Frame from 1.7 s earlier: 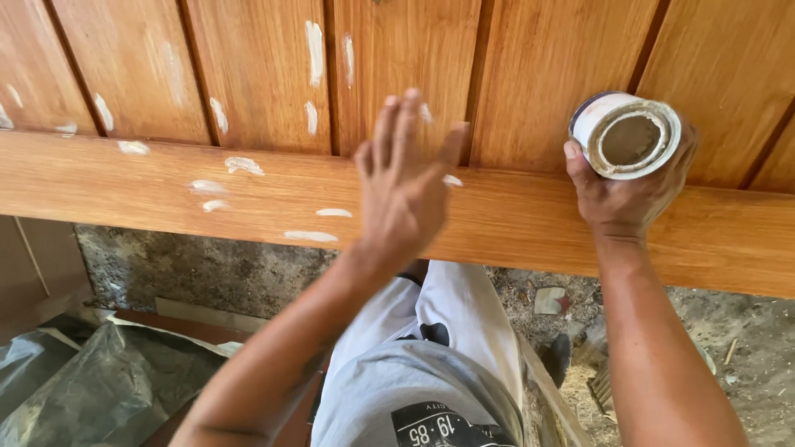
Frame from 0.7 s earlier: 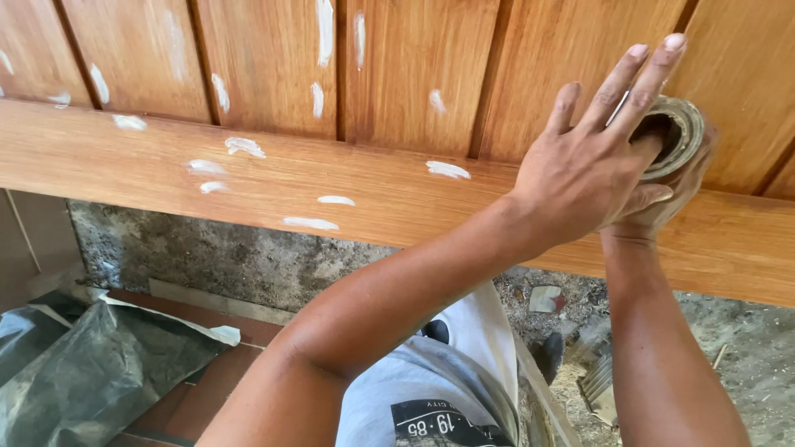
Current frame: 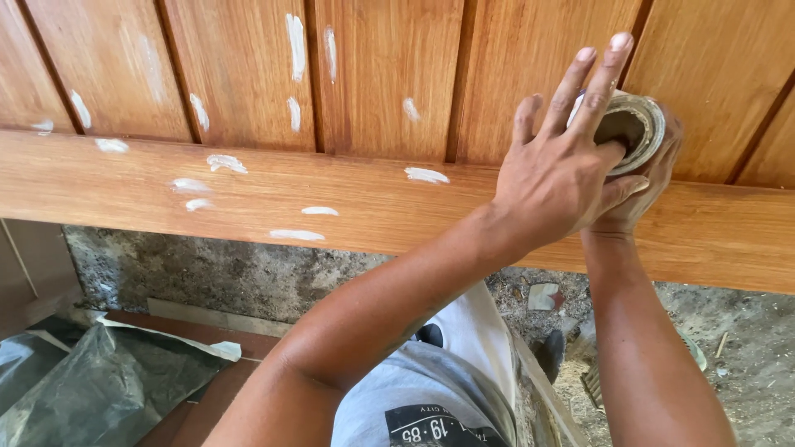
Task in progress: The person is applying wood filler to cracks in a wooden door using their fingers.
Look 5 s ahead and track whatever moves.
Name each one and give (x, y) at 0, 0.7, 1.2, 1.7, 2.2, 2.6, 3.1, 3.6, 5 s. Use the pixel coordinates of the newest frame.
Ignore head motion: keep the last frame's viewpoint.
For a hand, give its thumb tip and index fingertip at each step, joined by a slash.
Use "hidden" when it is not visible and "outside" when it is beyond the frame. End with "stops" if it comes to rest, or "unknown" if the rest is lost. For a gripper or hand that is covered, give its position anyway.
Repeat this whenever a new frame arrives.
small white and purple can of wood filler: (621, 130) (607, 135) (608, 134) (612, 132) (618, 133) (616, 136) (617, 136) (617, 138) (601, 152)
left hand: (640, 187)/(603, 170) (589, 154)/(605, 136) (590, 155)/(594, 155) (558, 133)/(591, 118) (412, 22)/outside (410, 51)/(447, 20) (418, 72)/(478, 31) (420, 89)/(476, 51) (566, 253)/(580, 208)
right hand: (612, 126)/(634, 116) (556, 140)/(646, 103) (560, 135)/(644, 102) (550, 143)/(642, 104) (559, 141)/(643, 106) (557, 144)/(644, 105) (558, 144)/(642, 107) (557, 146)/(641, 112) (549, 161)/(627, 124)

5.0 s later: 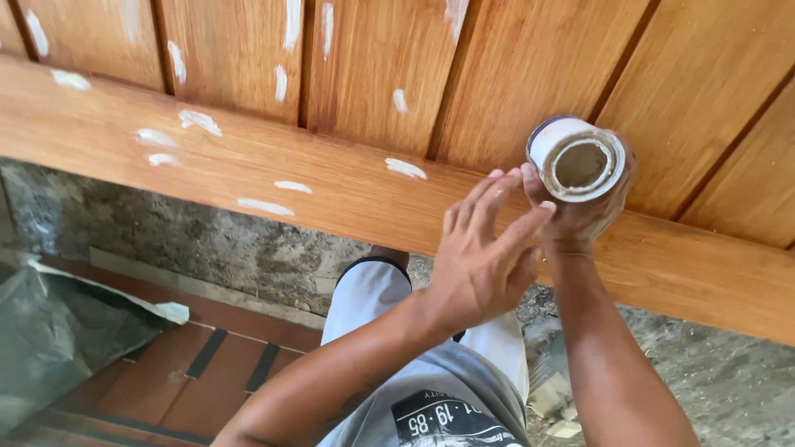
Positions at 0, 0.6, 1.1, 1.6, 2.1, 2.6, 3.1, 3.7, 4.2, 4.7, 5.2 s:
small white and purple can of wood filler: (575, 158) (660, 191) (769, 246) (791, 248) outside (696, 215) (622, 227) (618, 229) (632, 223) (646, 221) (647, 222)
left hand: (530, 249)/(549, 206) (561, 320)/(578, 292) (529, 228)/(489, 174) (652, 317)/(668, 280) (595, 330)/(596, 280) (611, 360)/(609, 312) (627, 307)/(618, 257) (631, 296)/(617, 252) (566, 282)/(561, 247) (524, 232)/(501, 196) (546, 244)/(537, 212)
right hand: (525, 160)/(602, 133) (603, 211)/(688, 164) (701, 258)/outside outside (781, 265)/outside (638, 241)/(718, 191) (572, 239)/(654, 201) (581, 234)/(649, 203) (578, 237)/(663, 195) (591, 236)/(673, 192) (592, 236)/(673, 193)

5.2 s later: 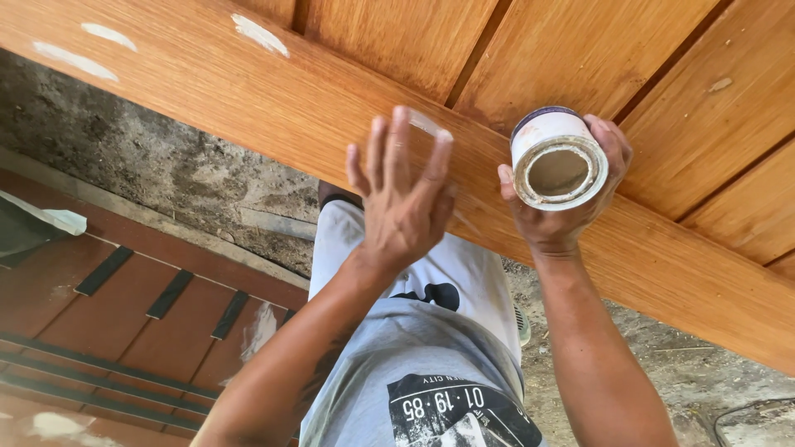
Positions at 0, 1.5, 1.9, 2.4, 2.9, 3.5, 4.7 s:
small white and purple can of wood filler: (556, 159) (541, 160) (537, 155) (540, 153) (538, 156) (533, 160) (541, 163)
left hand: (450, 178)/(445, 134) (543, 224)/(541, 183) (527, 221)/(534, 187) (521, 222)/(526, 176) (523, 222)/(526, 173) (524, 217)/(528, 192) (500, 218)/(508, 170)
right hand: (498, 171)/(588, 126) (497, 167)/(582, 127) (503, 170)/(576, 126) (492, 173)/(578, 125) (498, 171)/(577, 125) (512, 153)/(571, 132) (493, 174)/(576, 130)

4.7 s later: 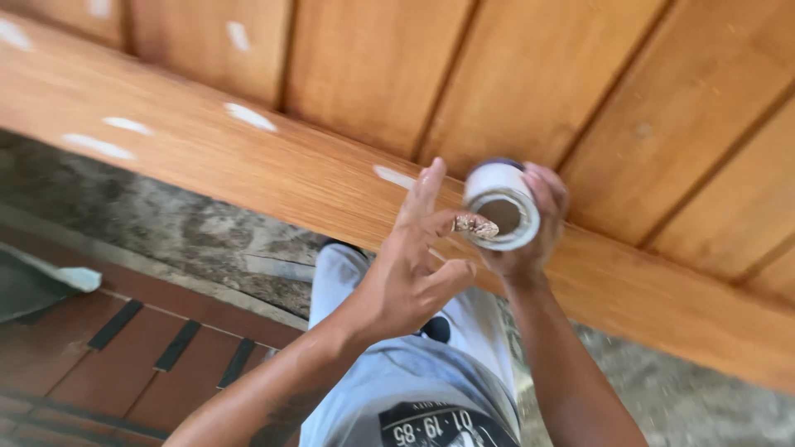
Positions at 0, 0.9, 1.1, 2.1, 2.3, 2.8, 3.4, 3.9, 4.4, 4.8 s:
left hand: (461, 261)/(467, 215) outside outside (452, 243)/(472, 193) (508, 270)/(506, 228) (506, 261)/(483, 243) (502, 272)/(489, 232) (499, 269)/(489, 213) (511, 255)/(505, 227) (509, 263)/(499, 241)
right hand: (460, 216)/(528, 175) (459, 214)/(531, 176) (461, 212)/(533, 175) (462, 217)/(536, 177) (487, 199)/(534, 179) (489, 198)/(529, 181) (470, 206)/(528, 181) (480, 200)/(534, 179) (491, 194)/(529, 178) (485, 199)/(527, 184)

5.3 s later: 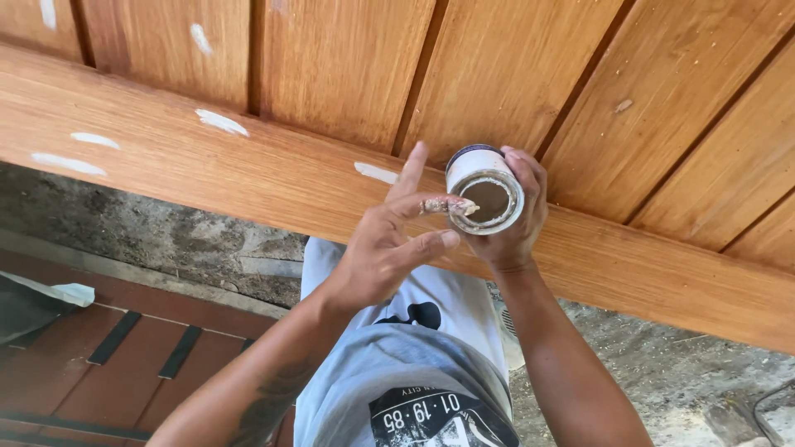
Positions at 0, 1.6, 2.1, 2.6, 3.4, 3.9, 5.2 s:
small white and purple can of wood filler: (483, 190) (525, 160) stops
left hand: (452, 240)/(462, 204) outside outside outside (239, 73)/(276, 17) (215, 76)/(276, 25) (239, 93)/(277, 44)
right hand: (442, 202)/(509, 157) (468, 173)/(546, 142) (469, 168)/(549, 141) (470, 168)/(548, 142) (471, 164)/(546, 142) (470, 168)/(547, 146) (471, 172)/(545, 146)

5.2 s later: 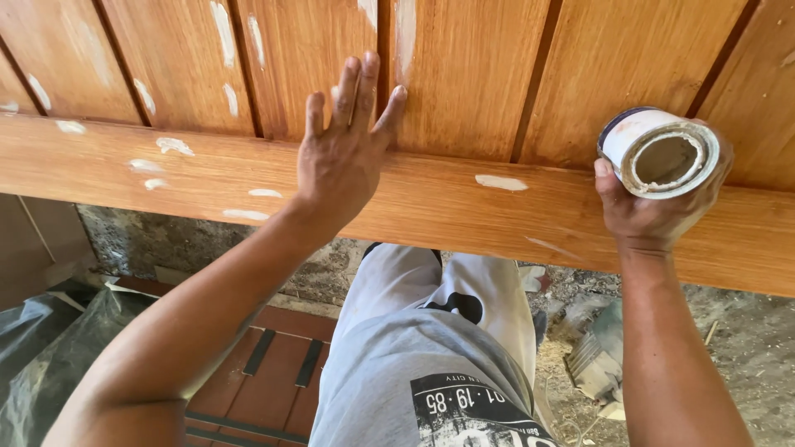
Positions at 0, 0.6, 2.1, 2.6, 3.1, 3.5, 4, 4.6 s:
small white and purple can of wood filler: (658, 153) (649, 158) (605, 390) (550, 357) (581, 390) outside outside outside
left hand: (371, 137)/(400, 90) (377, 165)/(397, 125) unknown
right hand: (596, 169)/(677, 130) (593, 166)/(672, 137) (591, 384)/(607, 388) (537, 357)/(556, 351) (558, 392)/(608, 384) outside outside outside

